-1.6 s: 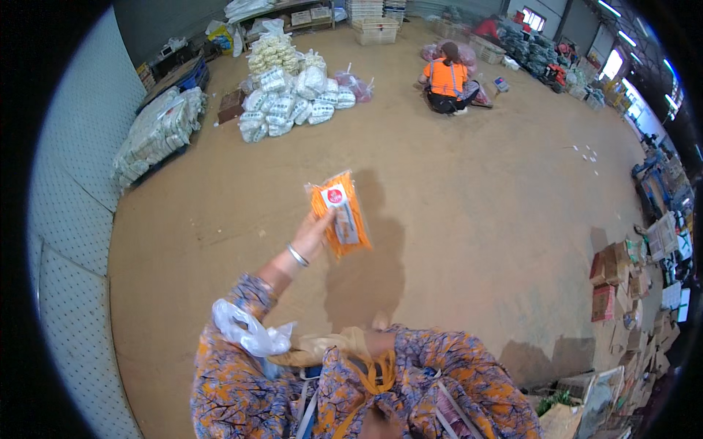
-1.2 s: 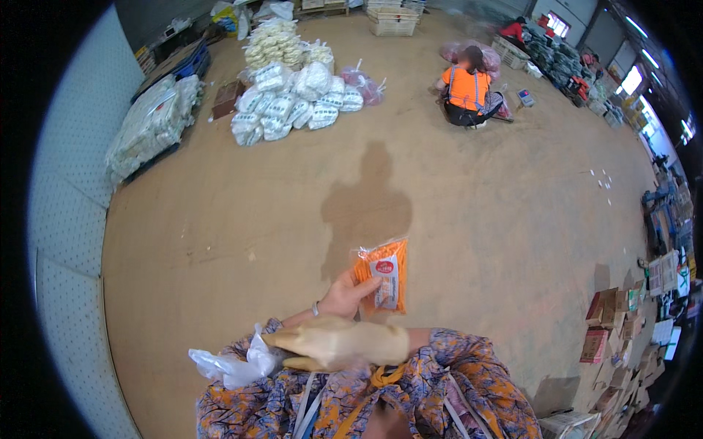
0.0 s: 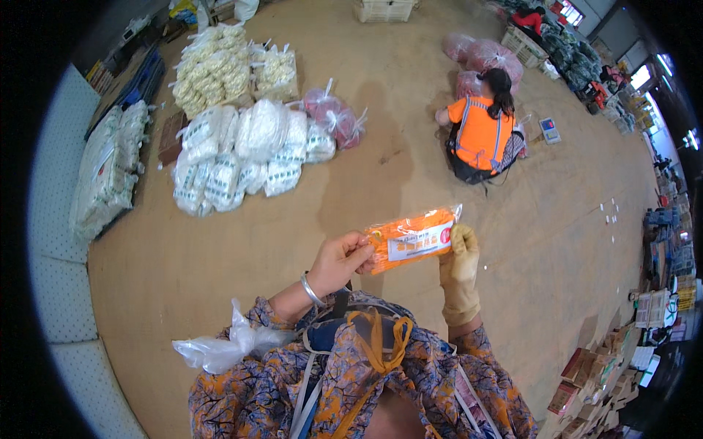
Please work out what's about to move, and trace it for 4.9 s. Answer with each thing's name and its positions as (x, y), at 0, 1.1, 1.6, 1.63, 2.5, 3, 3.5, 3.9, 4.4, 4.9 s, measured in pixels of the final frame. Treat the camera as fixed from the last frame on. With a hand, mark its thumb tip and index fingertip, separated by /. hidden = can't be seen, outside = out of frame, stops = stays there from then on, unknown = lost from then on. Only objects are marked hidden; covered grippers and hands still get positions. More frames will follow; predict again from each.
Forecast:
clear packet of orange snack sticks: (411, 240) (432, 52) (437, 24) (435, 23) hidden hidden outside outside stops
knotted white plastic bag with a light blue item: (231, 344) (332, 34) outside outside hidden hidden outside outside outside outside
left hand: (368, 247)/(369, 250) (405, 36)/(406, 36) (415, 13)/(419, 7) (417, 14)/(423, 9) outside outside outside outside stops
right hand: (452, 230)/(448, 228) (457, 65)/(454, 68) (449, 29)/(450, 31) (445, 28)/(446, 30) outside outside outside outside outside outside

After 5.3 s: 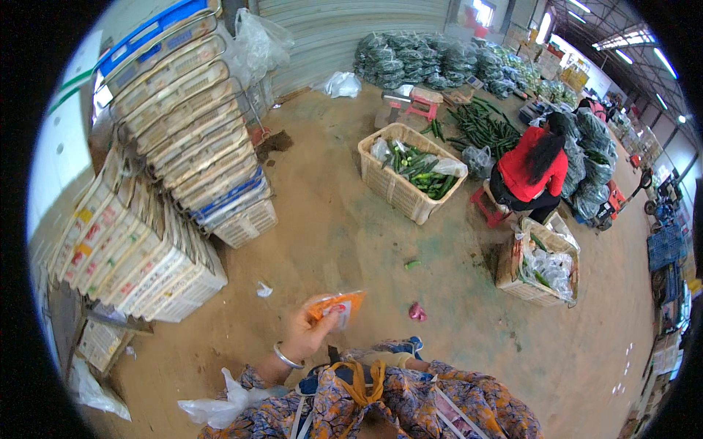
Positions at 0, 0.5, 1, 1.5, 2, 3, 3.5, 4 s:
clear packet of orange snack sticks: (337, 311) (343, 177) (338, 103) (318, 76) (317, 57) (372, 39) (407, 43) (436, 53)
blue-handled knife: hidden hidden hidden hidden (345, 70) (396, 50) (417, 45) (443, 59)
knotted white plastic bag with a light blue item: (225, 404) (237, 232) (261, 119) (266, 76) (304, 48) (346, 23) (387, 25) (412, 29)
left hand: (334, 316)/(333, 297) (341, 178)/(340, 171) (336, 103)/(337, 101) (318, 75)/(318, 75) (316, 56)/(317, 56) (372, 38)/(375, 39) (408, 42)/(411, 44) (431, 49)/(438, 49)
right hand: (361, 375)/(347, 363) (359, 275)/(344, 275) (343, 174)/(331, 177) (336, 119)/(328, 120) (348, 68)/(346, 74) (394, 49)/(393, 52) (409, 42)/(414, 46) (437, 56)/(439, 59)

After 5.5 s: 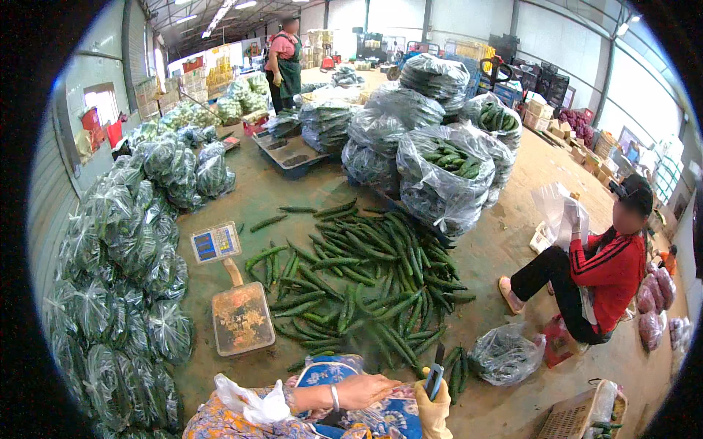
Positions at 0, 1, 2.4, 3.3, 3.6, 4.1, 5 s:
clear packet of orange snack sticks: (400, 392) (399, 438) (394, 417) (397, 418) (401, 422) (400, 423) (400, 437)
blue-handled knife: (435, 375) outside (401, 436) (406, 436) (416, 433) (416, 422) outside
knotted white plastic bag with a light blue item: (255, 402) (234, 433) (254, 429) (259, 431) (257, 437) outside (266, 438)
left hand: (393, 393)/(400, 385) outside (393, 422)/(392, 419) (391, 421)/(389, 420) (396, 426)/(397, 424) (393, 428)/(396, 423) outside/(404, 434)
right hand: (416, 387)/(425, 375) outside outside/(415, 438) outside outside (406, 432)/(422, 414) (406, 434)/(414, 431)

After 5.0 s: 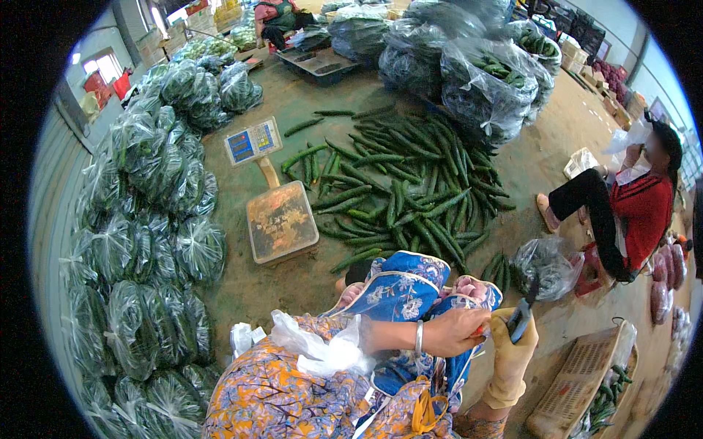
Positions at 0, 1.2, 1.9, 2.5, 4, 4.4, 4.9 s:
clear packet of orange snack sticks: (481, 327) (437, 294) (478, 313) (485, 294) (433, 244) (445, 271) (461, 263)
blue-handled knife: (523, 313) (532, 363) (610, 431) (464, 382) stops
knotted white plastic bag with a light blue item: (323, 347) (300, 327) (323, 334) (340, 339) (417, 315) stops
left hand: (483, 338)/(483, 325) (444, 287)/(452, 277) (482, 310)/(491, 303) (489, 300)/(499, 278) (447, 256)/(443, 222) (446, 296)/(439, 231) (445, 276)/(454, 253)
right hand: (492, 320)/(500, 316) (508, 362)/(505, 366) (614, 426)/(603, 427) (482, 366)/(489, 362) (447, 328)/(458, 291) (434, 292)/(446, 270) (458, 278)/(466, 256)

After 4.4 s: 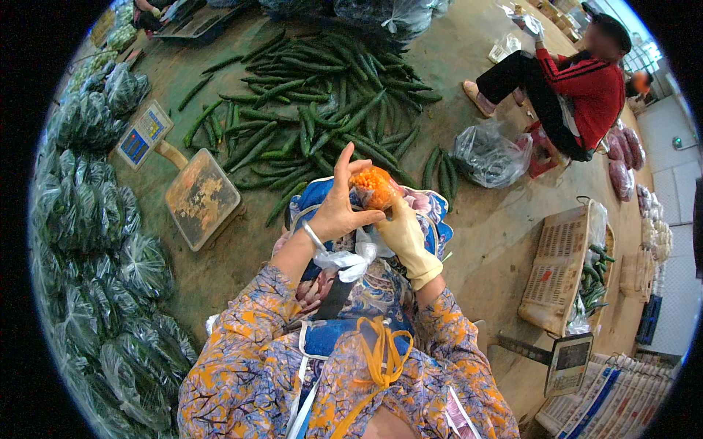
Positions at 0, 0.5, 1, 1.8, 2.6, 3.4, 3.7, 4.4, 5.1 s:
clear packet of orange snack sticks: (373, 188) (390, 173) (385, 155) (404, 154) (455, 150) (547, 111) (553, 100) (541, 120) (473, 131)
left hand: (384, 217)/(352, 146) (375, 194)/(379, 165) (381, 175)/(380, 158) (382, 171)/(390, 165) (390, 187)/(395, 177) (402, 211)/(403, 208) (404, 207)/(406, 208) (403, 219)/(394, 217) (378, 201)/(378, 195)
right hand: (370, 214)/(377, 186) (390, 192)/(394, 164) (385, 193)/(387, 182) (407, 186)/(397, 181) (441, 175)/(440, 170) (539, 118)/(534, 121) (543, 108)/(540, 112) (530, 132)/(527, 132) (455, 157)/(459, 146)

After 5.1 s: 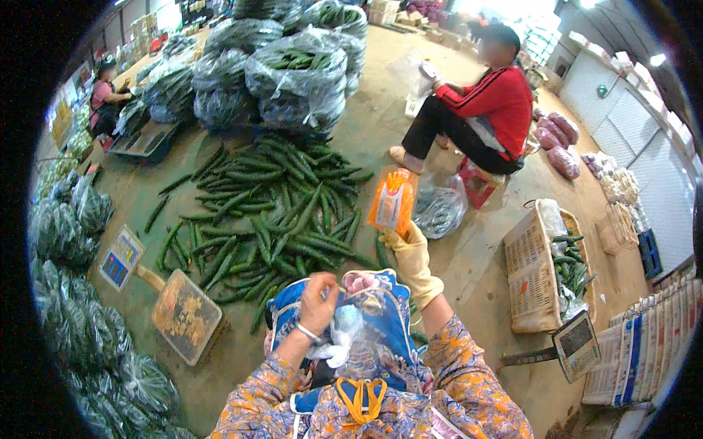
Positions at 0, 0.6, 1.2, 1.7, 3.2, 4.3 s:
clear packet of orange snack sticks: (393, 202) (330, 258) (330, 263) (339, 263) (332, 274) (336, 277)
orange snack stick: hidden hidden hidden hidden (314, 266) (321, 410)
left hand: (336, 288)/(334, 284) (315, 257)/(317, 248) (314, 263)/(314, 260) (276, 272)/(274, 275) (296, 267)/(297, 264) (300, 401)/(303, 403)
right hand: (386, 231)/(387, 219) (340, 277)/(343, 257) (342, 280)/(345, 258) (348, 281)/(350, 263) (348, 289)/(349, 266) (348, 292)/(351, 272)

